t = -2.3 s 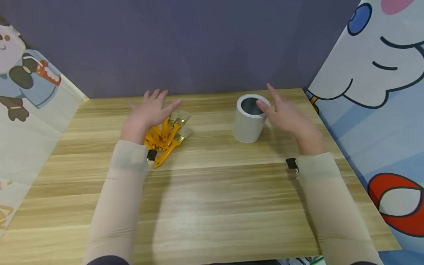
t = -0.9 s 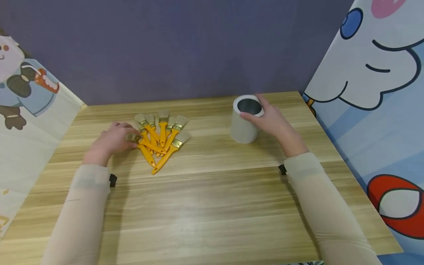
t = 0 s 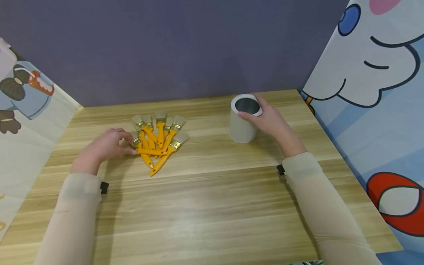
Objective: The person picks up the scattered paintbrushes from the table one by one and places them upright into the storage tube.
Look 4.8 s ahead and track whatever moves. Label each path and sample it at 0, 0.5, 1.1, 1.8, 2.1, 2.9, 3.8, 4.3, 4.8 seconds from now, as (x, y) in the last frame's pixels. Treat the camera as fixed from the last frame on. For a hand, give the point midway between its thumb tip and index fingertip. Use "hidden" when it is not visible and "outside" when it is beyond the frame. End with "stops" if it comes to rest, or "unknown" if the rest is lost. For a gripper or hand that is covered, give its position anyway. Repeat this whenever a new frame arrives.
orange-handled paintbrush: (144, 151) (141, 150) (130, 139) (142, 124) (154, 113) (189, 82) (251, 82) (260, 97) (260, 101)
left hand: (135, 150) (133, 154) (126, 140) (134, 124) (145, 113) (190, 77) (257, 75) (266, 98) (265, 101)

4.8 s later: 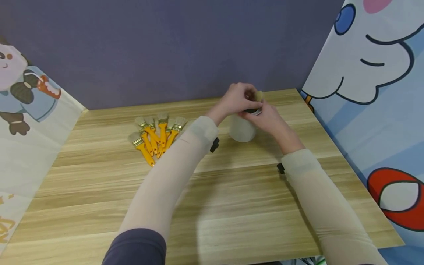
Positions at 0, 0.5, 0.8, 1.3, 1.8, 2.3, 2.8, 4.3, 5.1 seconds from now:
orange-handled paintbrush: (258, 100) (255, 100) (239, 103) stops
orange-handled paintbrush: (142, 149) (142, 149) (142, 149) (142, 149) (142, 149) (141, 153) (118, 158) (121, 134) (154, 104)
left hand: (264, 100) (260, 92) (241, 81) (178, 85) (149, 127) (137, 148) (123, 152) (124, 119) (150, 93)

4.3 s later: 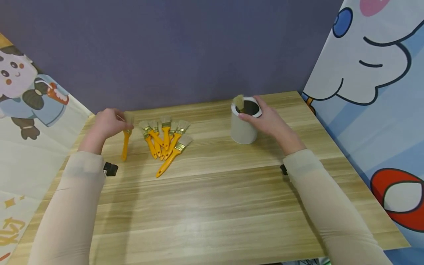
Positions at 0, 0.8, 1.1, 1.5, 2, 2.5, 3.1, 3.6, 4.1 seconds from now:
orange-handled paintbrush: (127, 136) (158, 107) (164, 97) (184, 85) (234, 75) (251, 96) (254, 102) stops
left hand: (129, 123) (153, 97) (163, 86) (183, 72) (235, 62) (255, 83) (257, 92) (238, 85) (186, 99)

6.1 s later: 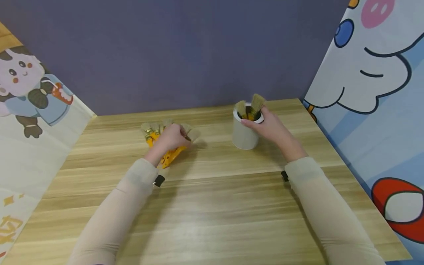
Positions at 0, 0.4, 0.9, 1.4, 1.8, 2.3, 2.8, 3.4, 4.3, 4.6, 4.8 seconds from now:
orange-handled paintbrush: (182, 148) (200, 112) (225, 82) (248, 100) (256, 106) (258, 108) (261, 107) (258, 112) stops
left hand: (190, 142) (202, 105) (224, 73) (252, 94) (259, 105) (259, 110) (262, 109) (257, 99) (169, 95) (170, 112) (171, 119)

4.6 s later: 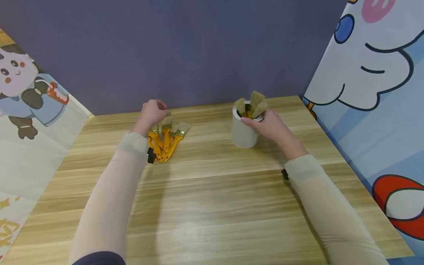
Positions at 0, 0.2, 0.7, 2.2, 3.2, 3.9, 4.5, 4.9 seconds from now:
orange-handled paintbrush: (166, 134) (166, 134) (167, 135) (161, 127) (184, 99) (224, 78) (245, 81) (246, 92)
left hand: (169, 111) (170, 118) (169, 127) (163, 113) (186, 84) (227, 63) (247, 67) (246, 81)

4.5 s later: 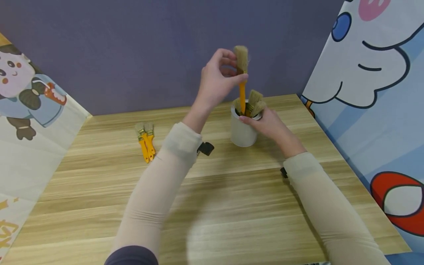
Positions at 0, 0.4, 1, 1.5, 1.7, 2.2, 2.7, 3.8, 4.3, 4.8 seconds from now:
orange-handled paintbrush: (242, 79) (243, 91) (235, 99) (245, 106) stops
left hand: (245, 66) (244, 79) (235, 91) (234, 91) (229, 91) (193, 89) (154, 96) (138, 130) (141, 130) (138, 138)

